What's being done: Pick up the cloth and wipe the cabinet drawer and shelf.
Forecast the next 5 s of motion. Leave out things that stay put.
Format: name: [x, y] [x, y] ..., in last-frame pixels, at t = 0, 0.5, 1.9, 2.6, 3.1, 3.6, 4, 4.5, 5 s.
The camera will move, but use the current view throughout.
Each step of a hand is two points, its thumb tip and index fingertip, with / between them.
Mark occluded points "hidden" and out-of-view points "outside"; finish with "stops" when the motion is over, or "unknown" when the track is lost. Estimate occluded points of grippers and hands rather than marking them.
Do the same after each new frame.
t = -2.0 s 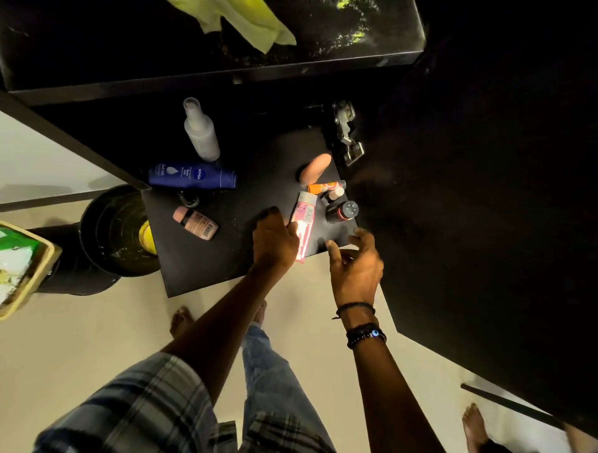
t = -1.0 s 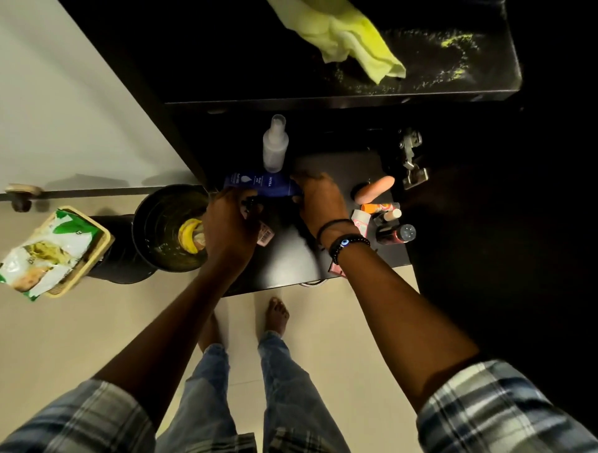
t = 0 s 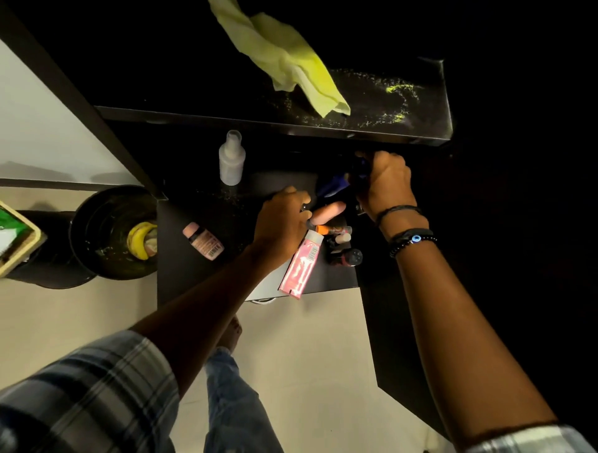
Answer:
yellow cloth: [285, 56] [285, 56] [285, 56] [273, 92] [233, 254] [262, 177] [202, 280] [259, 179] [229, 256]
small pink bottle: [204, 241] [204, 241] [299, 240] [293, 246] stops
left hand: [307, 211]/[305, 203] [246, 177]/[209, 148] [293, 182]/[275, 152] [195, 10]/outside [243, 38]/[240, 9] [243, 43]/[247, 15] [239, 41]/[242, 23] [242, 41]/[245, 11] [237, 39]/[239, 19]
right hand: [353, 175]/[362, 159] [317, 196]/[329, 176] [290, 231]/[299, 233] [290, 121]/[291, 115] [207, 264]/[218, 254] [203, 173]/[234, 168] [151, 314]/[186, 279] [203, 174]/[232, 162] [184, 281]/[213, 256]

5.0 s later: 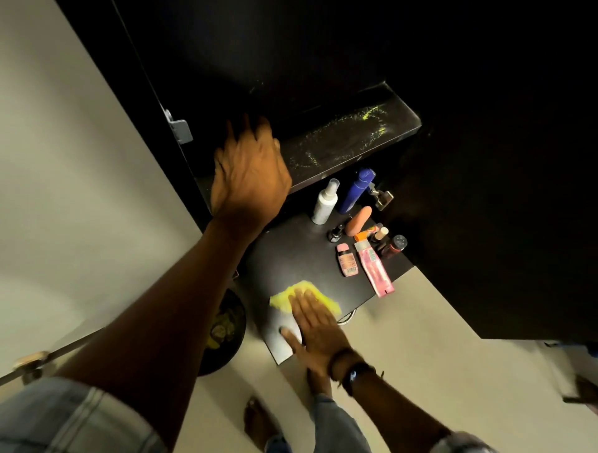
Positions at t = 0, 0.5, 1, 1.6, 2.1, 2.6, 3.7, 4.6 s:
yellow cloth: [303, 296] [262, 272] [300, 279] [314, 302] [340, 132] [316, 147] [373, 98] [327, 113]
left hand: [269, 143]/[259, 131] [272, 142]/[261, 130] [272, 140]/[260, 126] [275, 155]/[268, 136] [338, 140]/[362, 94] outside outside outside
right hand: [284, 331]/[292, 302] [248, 297]/[247, 279] [287, 299]/[288, 287] [335, 322]/[323, 309] [360, 126]/[376, 117] [336, 159]/[323, 123] [388, 100]/[386, 114] [331, 120]/[327, 120]

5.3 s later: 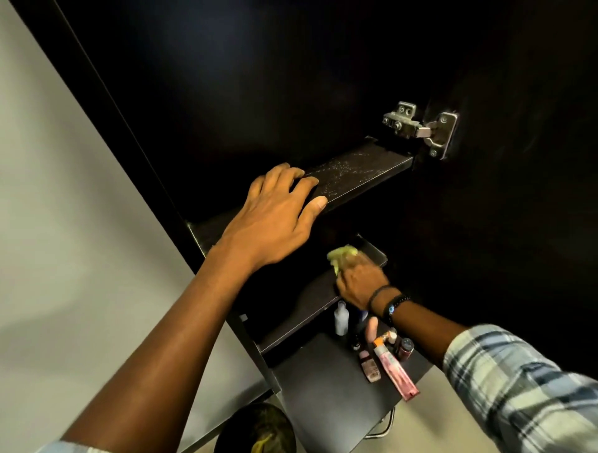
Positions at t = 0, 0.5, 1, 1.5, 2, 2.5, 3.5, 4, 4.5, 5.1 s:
yellow cloth: [341, 256] [353, 241] [262, 342] [347, 272] [378, 156] [251, 196] [287, 174] [361, 133] [329, 160] hidden
left hand: [321, 198]/[317, 177] [320, 198]/[314, 177] [319, 193]/[313, 173] [317, 192]/[311, 172] [316, 188]/[310, 166] [235, 161]/[248, 129] [263, 152]/[274, 133] [282, 176]/[287, 163] [281, 177]/[287, 162] [231, 165]/[253, 122]
right hand: [339, 278]/[340, 270] [350, 255]/[353, 246] [271, 334]/[268, 331] [357, 278]/[352, 277] [389, 148]/[387, 137] [250, 244]/[254, 236] [293, 197]/[294, 192] [349, 154]/[360, 147] [339, 180]/[335, 179] [225, 257]/[228, 253]

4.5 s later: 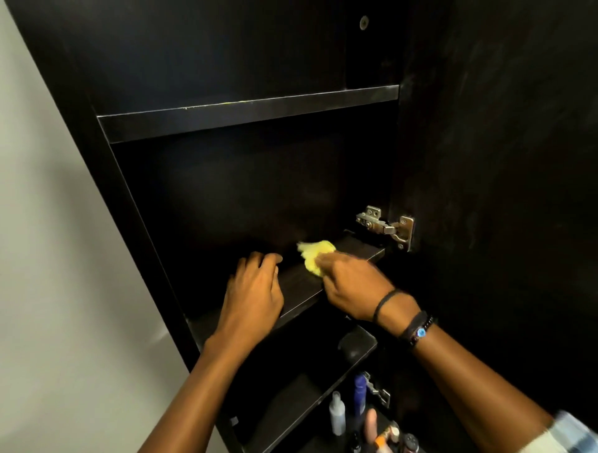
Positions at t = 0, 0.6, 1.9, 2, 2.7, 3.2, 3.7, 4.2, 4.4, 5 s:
yellow cloth: [316, 255] hidden [218, 73] [160, 99] [212, 74] [272, 77] [332, 84] [361, 72] [326, 74] [248, 87]
left hand: [275, 272]/[280, 258] [235, 271]/[254, 235] [148, 121]/[173, 74] [146, 151]/[167, 71] [132, 116]/[160, 41] outside [279, 67]/[273, 80] [277, 70]/[274, 80] [271, 52]/[278, 38] [63, 5]/outside
right hand: [325, 273]/[321, 271] [224, 354]/[226, 349] [225, 87]/[207, 86] [150, 126]/[130, 89] [219, 79]/[231, 114] [273, 79]/[288, 100] [332, 78]/[342, 92] [363, 73]/[365, 63] [328, 79]/[327, 77] [261, 77]/[249, 90]

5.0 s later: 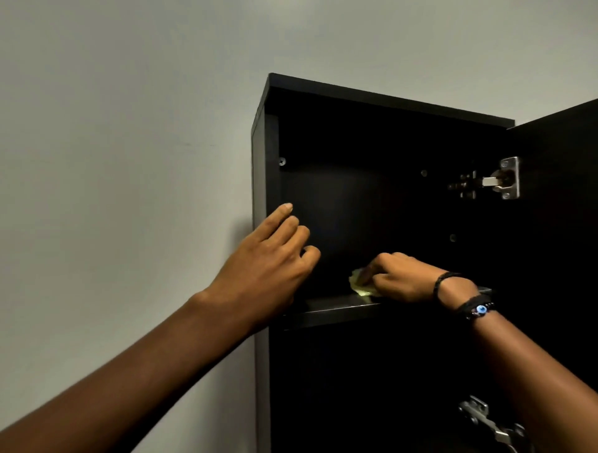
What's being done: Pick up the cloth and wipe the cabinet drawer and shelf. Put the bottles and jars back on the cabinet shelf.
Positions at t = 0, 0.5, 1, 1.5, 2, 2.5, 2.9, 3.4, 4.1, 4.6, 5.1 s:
yellow cloth: [362, 283] [343, 300] [376, 302] [420, 275] [418, 289] [426, 452] outside outside outside outside hidden
left hand: [285, 264]/[297, 251] [283, 278]/[298, 261] [369, 259]/[374, 241] [370, 282]/[370, 280] [365, 285]/[367, 274] outside outside outside unknown
right hand: [372, 280]/[361, 283] [363, 296]/[332, 298] [378, 303]/[371, 310] [421, 280]/[421, 288] [434, 293]/[417, 284] outside outside outside outside outside outside

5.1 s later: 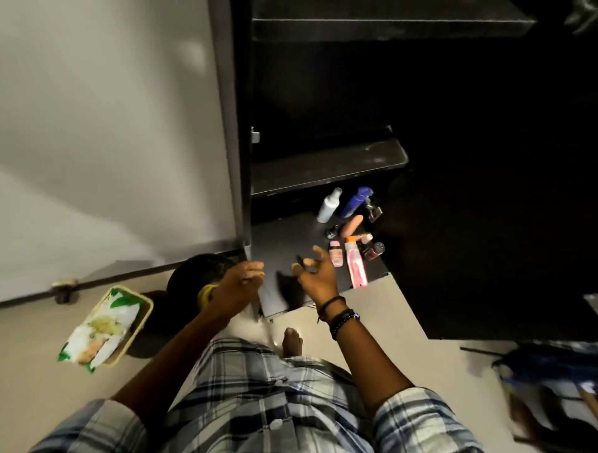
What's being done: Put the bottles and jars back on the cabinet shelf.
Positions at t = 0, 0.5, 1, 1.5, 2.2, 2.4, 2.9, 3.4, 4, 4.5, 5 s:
blue lotion bottle: [356, 202] [356, 202] [355, 201] [353, 201] [341, 201] [348, 167] outside hidden hidden hidden hidden
white spray bottle: [329, 206] [329, 206] [333, 204] [328, 208] [323, 221] [335, 196] outside hidden hidden hidden hidden
left hand: [258, 282]/[260, 272] [334, 225]/[325, 212] [340, 202]/[336, 189] [343, 198]/[329, 199] [329, 191]/[330, 177] [346, 158]/[347, 137] unknown
right hand: [298, 270]/[310, 253] [357, 220]/[372, 208] [360, 202]/[365, 186] [364, 201]/[364, 190] [357, 195]/[368, 170] [364, 163]/[376, 136] outside unknown

